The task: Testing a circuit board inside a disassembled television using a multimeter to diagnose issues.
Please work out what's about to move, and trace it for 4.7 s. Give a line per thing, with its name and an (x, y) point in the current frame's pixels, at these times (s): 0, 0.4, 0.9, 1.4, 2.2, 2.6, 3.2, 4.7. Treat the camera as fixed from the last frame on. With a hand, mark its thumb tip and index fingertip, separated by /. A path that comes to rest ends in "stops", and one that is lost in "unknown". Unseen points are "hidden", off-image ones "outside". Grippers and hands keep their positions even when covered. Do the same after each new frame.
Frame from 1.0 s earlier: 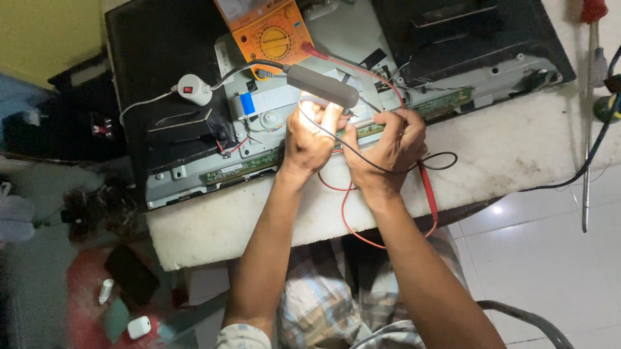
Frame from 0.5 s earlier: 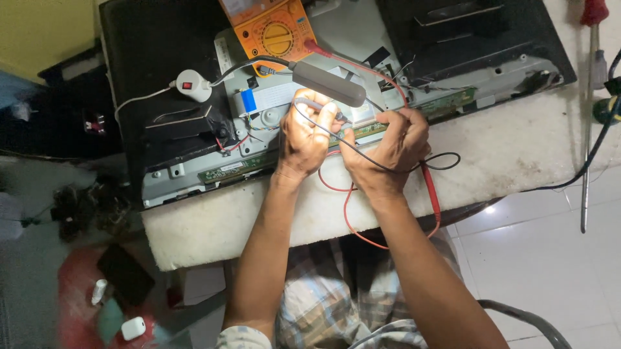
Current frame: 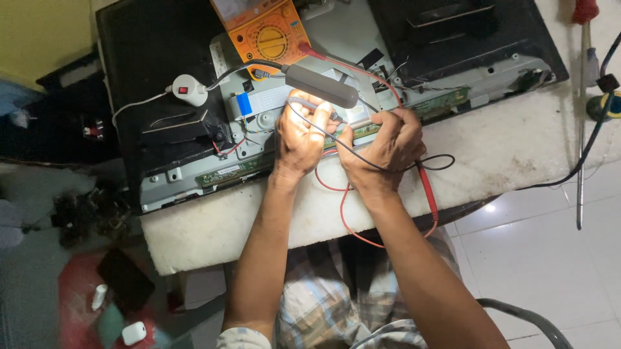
black multimeter probe: (316, 109) (317, 107) (314, 110) (321, 109) (342, 97) (346, 96) (295, 175) (294, 196)
left hand: (324, 103)/(322, 105) (326, 103)/(325, 106) (323, 105)/(320, 106) (331, 107)/(327, 106) (356, 90)/(355, 96) (362, 88)/(361, 91) (311, 165)/(306, 165) (306, 187)/(301, 187)
right hand: (348, 133)/(375, 120) (348, 132)/(375, 120) (348, 139)/(375, 121) (349, 138)/(378, 117) (343, 132)/(376, 121) (337, 130)/(377, 119) (344, 138)/(369, 123) (339, 138)/(343, 134)

